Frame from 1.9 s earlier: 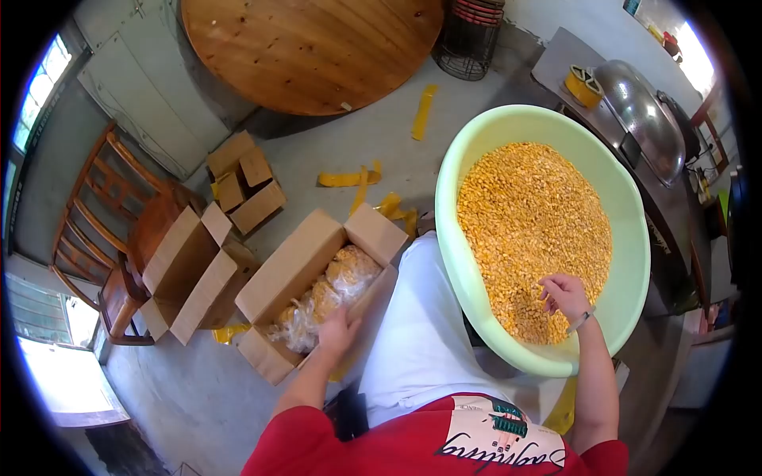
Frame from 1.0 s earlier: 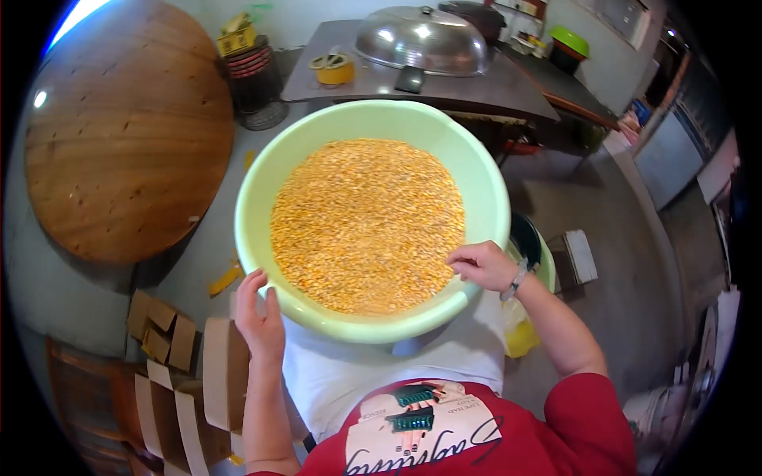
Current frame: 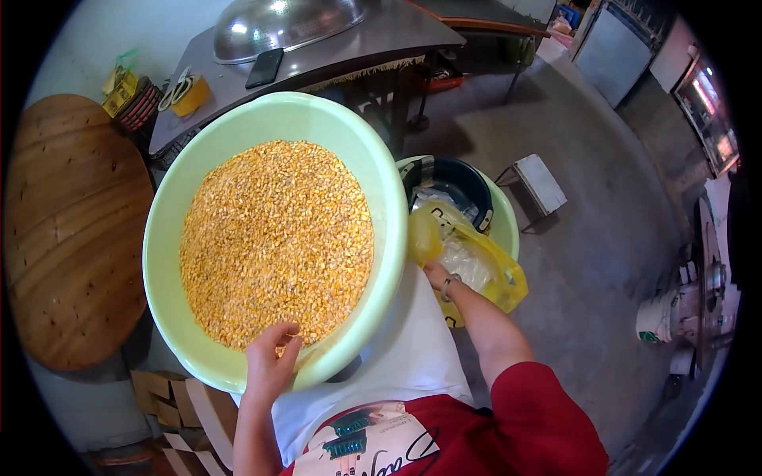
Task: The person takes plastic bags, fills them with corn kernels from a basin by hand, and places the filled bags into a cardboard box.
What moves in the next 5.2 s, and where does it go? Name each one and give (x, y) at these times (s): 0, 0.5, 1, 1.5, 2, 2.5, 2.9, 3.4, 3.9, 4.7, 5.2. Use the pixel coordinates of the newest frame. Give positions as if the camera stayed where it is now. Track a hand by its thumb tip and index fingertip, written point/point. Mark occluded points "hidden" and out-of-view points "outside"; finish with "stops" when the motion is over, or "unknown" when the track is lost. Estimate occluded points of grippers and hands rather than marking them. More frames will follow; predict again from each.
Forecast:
clear plastic bag: hidden hidden hidden (470, 258) (476, 258) (384, 211) (257, 253) (229, 305) (236, 282) (247, 305) (254, 296)
yellow plastic bag: (469, 262) (464, 268) (463, 269) (461, 268) (399, 367) stops
left hand: (296, 340)/(295, 331) (302, 342)/(299, 332) (300, 343)/(297, 332) (301, 343)/(297, 333) (299, 350)/(295, 338) (304, 355)/(268, 316) (257, 311)/(246, 286) (225, 298)/(227, 298) (223, 291)/(224, 297) (231, 305)/(226, 305) (232, 302)/(233, 304)
right hand: (416, 272)/(416, 260) (398, 305)/(394, 299) (452, 238)/(455, 219) (436, 264)/(445, 265) (481, 247)/(479, 251) (380, 206)/(388, 228) (259, 245)/(258, 248) (237, 288)/(208, 249) (250, 301)/(250, 300) (226, 284)/(221, 285) (275, 271)/(279, 262)

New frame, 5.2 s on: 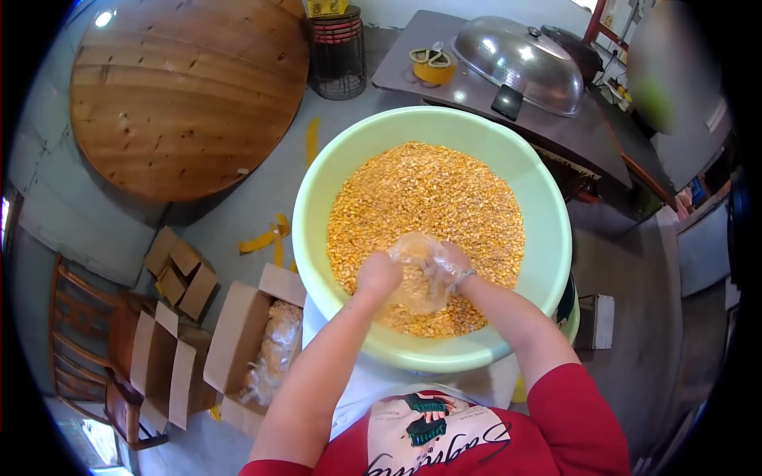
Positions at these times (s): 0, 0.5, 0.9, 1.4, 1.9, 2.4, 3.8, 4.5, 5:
left hand: (397, 265)/(389, 266) (402, 267)/(390, 267) (399, 271)/(390, 270) (396, 275)/(392, 274) (398, 274)/(392, 271) (399, 275)/(391, 273) (377, 267)/(368, 263) (390, 275)/(386, 273) (372, 280)/(372, 277)
right hand: (427, 262)/(432, 256) (443, 252)/(442, 258) (439, 232)/(439, 239) (424, 257)/(423, 260) (458, 271)/(460, 267) (445, 277)/(450, 279) (357, 284)/(349, 279) (436, 288)/(445, 285) (462, 239)/(468, 253)

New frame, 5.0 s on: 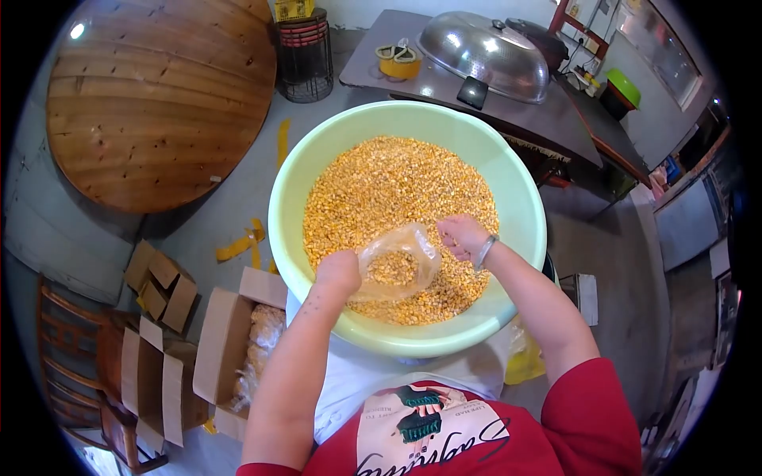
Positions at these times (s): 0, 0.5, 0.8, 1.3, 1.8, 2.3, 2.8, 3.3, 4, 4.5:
right hand: (436, 223)/(444, 237) (360, 262)/(362, 270) (400, 241)/(390, 244) (418, 272)/(426, 268) (413, 280)/(421, 281) (386, 265)/(394, 278) (395, 249)/(394, 254) (433, 277)/(437, 270) (426, 287)/(431, 289) (382, 263)/(393, 268)

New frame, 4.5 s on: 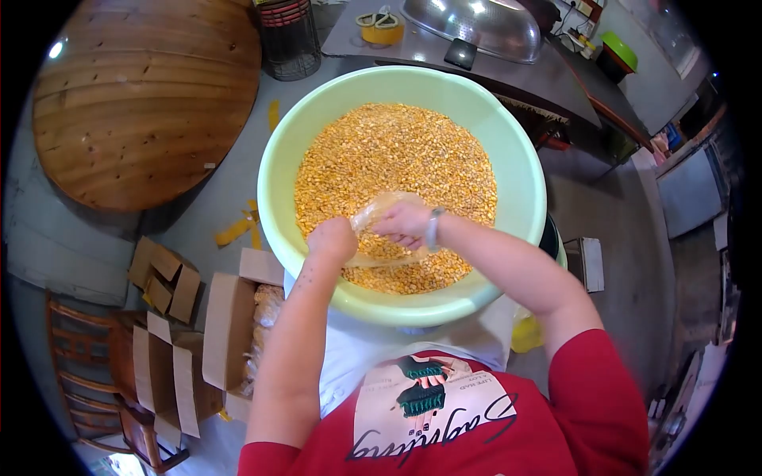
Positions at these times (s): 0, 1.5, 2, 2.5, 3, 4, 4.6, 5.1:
right hand: (373, 230)/(385, 236) (414, 244)/(419, 245) (371, 215)/(384, 228) (381, 215)/(372, 218) (417, 255)/(422, 245) (369, 234)/(372, 241) (419, 220)/(409, 225) (405, 268)/(413, 259)

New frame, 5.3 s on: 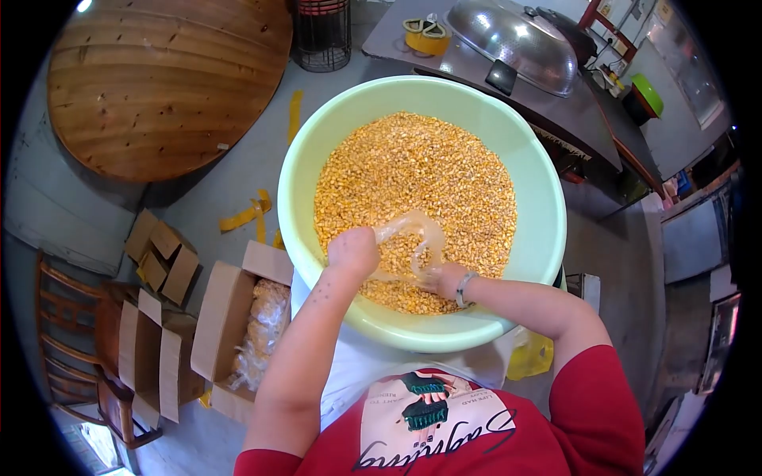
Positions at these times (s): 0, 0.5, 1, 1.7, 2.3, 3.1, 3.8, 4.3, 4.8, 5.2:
clear plastic bag: (405, 249) (408, 252) (403, 251) (411, 250) (428, 263) (437, 303) (430, 308) (434, 304) (425, 297) (423, 298)
left hand: (370, 249)/(366, 247) (367, 249)/(367, 247) (369, 250)/(368, 248) (382, 262)/(378, 236) (388, 245)/(387, 236) (444, 266)/(442, 260) (457, 268)/(459, 253) (453, 303)/(455, 253) (430, 269)/(434, 265) (432, 282)/(440, 273)
right hand: (422, 291)/(425, 282) (432, 285)/(441, 293) (388, 233)/(386, 241) (429, 280)/(440, 261) (476, 275)/(474, 270) (441, 290)/(431, 280) (441, 299)/(446, 302) (447, 270)/(436, 284) (437, 279)/(435, 283) (438, 270)/(434, 269)

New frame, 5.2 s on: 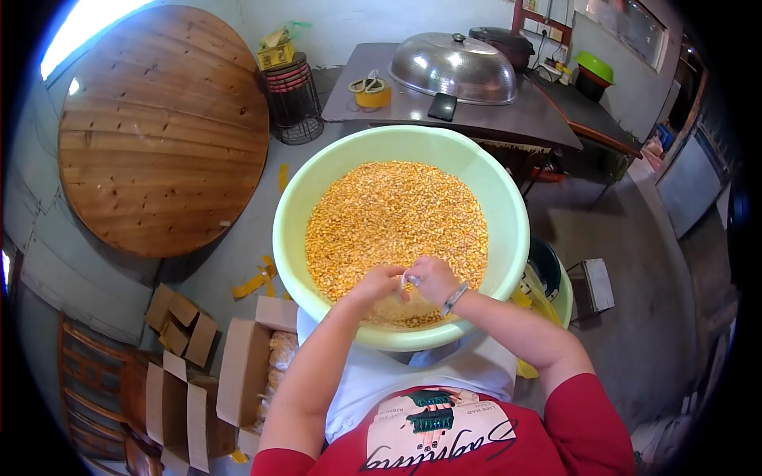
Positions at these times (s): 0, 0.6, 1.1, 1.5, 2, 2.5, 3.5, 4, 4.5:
clear plastic bag: (402, 305) (402, 301) (401, 303) (409, 305) (411, 304) (412, 293) (230, 356) (265, 400) (274, 400)
left hand: (404, 288)/(412, 280) (377, 276)/(376, 275) (383, 274)/(382, 273) (411, 285)/(410, 278) (409, 296)/(408, 286) (409, 285)/(405, 285) (219, 346)/(221, 348) (257, 398)/(256, 398) (276, 415)/(267, 409)
right hand: (411, 279)/(408, 279) (418, 288)/(417, 290) (422, 276)/(416, 281) (419, 286)/(421, 294) (419, 278)/(421, 290) (425, 264)/(420, 264) stops

